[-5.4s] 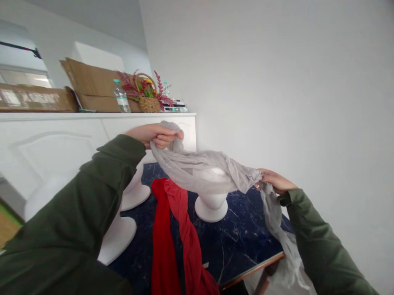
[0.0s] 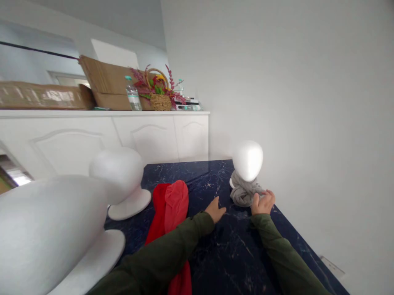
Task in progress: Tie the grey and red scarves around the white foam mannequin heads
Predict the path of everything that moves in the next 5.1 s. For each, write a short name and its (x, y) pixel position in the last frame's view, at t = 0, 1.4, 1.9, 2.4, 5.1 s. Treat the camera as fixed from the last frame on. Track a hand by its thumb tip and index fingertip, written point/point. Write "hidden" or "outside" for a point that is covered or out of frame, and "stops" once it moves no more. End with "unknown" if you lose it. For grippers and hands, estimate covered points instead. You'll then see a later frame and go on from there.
grey scarf: (245, 193) (238, 204) stops
coral red scarf: (176, 213) hidden hidden hidden (178, 276)
white foam mannequin head: (49, 236) (109, 216) (205, 207) (206, 205) (206, 205)
left hand: (226, 207)/(221, 196) (126, 263)/(125, 236) (211, 250)/(194, 214) outside unknown

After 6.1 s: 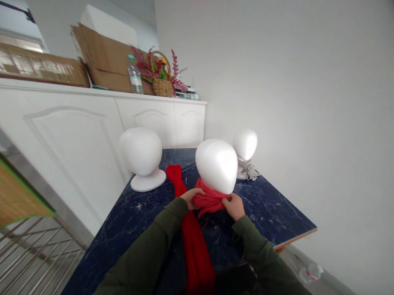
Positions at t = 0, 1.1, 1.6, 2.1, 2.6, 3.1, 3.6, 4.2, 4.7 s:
coral red scarf: (210, 200) (259, 189) stops
bright red scarf: (194, 238) (194, 238) (193, 230) (207, 234) (187, 241) outside outside outside outside
white foam mannequin head: (217, 167) (271, 163) stops
white foam mannequin head: (142, 154) (142, 154) (142, 154) (142, 154) (141, 156) (191, 173) (196, 190) (197, 195) (197, 195)
left hand: (207, 196)/(208, 198) (250, 189)/(247, 185) (185, 207)/(189, 197) (163, 195)/(158, 186) (153, 177)/(137, 170) (194, 202)/(186, 186) (197, 240)/(175, 217) (200, 291)/(213, 273) (213, 270)/(220, 282)
right hand: (224, 199)/(224, 201) (267, 194)/(267, 191) (245, 203)/(245, 205) (208, 191)/(210, 199) (199, 245)/(194, 252) outside (255, 251)/(248, 274) (244, 260)/(233, 267) (225, 271)/(215, 273)

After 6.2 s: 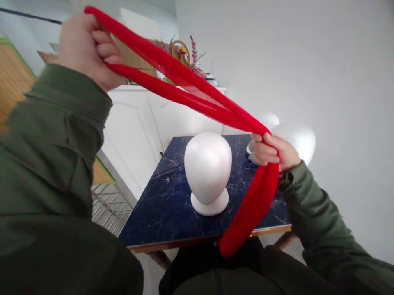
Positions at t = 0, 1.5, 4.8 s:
bright red scarf: (237, 119) (216, 214) (304, 216)
white foam mannequin head: (208, 170) (208, 170) (319, 180)
left hand: (111, 29)/(102, 38) (221, 215)/(224, 203) unknown
right hand: (262, 137)/(257, 146) (215, 226)/(212, 212) (318, 211)/(313, 203)

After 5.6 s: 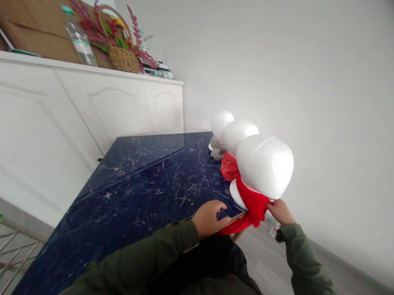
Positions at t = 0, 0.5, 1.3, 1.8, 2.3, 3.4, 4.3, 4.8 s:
bright red scarf: (254, 205) (258, 198) (254, 208) (244, 204) (244, 204) (244, 204) (256, 202) (254, 201)
left hand: (231, 218)/(229, 208) (244, 192)/(250, 191) (227, 206)/(227, 197) (185, 198)/(186, 195) (171, 191)/(173, 185) (172, 190)/(174, 185) (234, 209)/(231, 188) (251, 218)/(233, 181)

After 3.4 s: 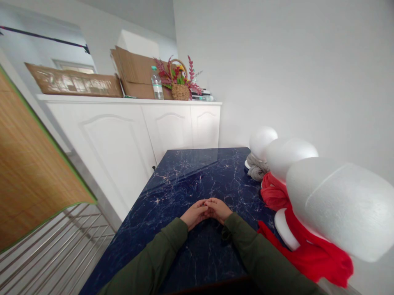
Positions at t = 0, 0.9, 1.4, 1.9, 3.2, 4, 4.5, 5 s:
bright red scarf: (317, 256) (339, 261) (338, 262) (222, 210) (215, 206) (247, 201) (270, 126) (220, 160)
white foam mannequin head: (340, 208) (344, 204) (347, 206) (230, 161) (224, 165) stops
left hand: (211, 208)/(212, 202) (288, 254)/(282, 221) (321, 279)/(286, 214) unknown

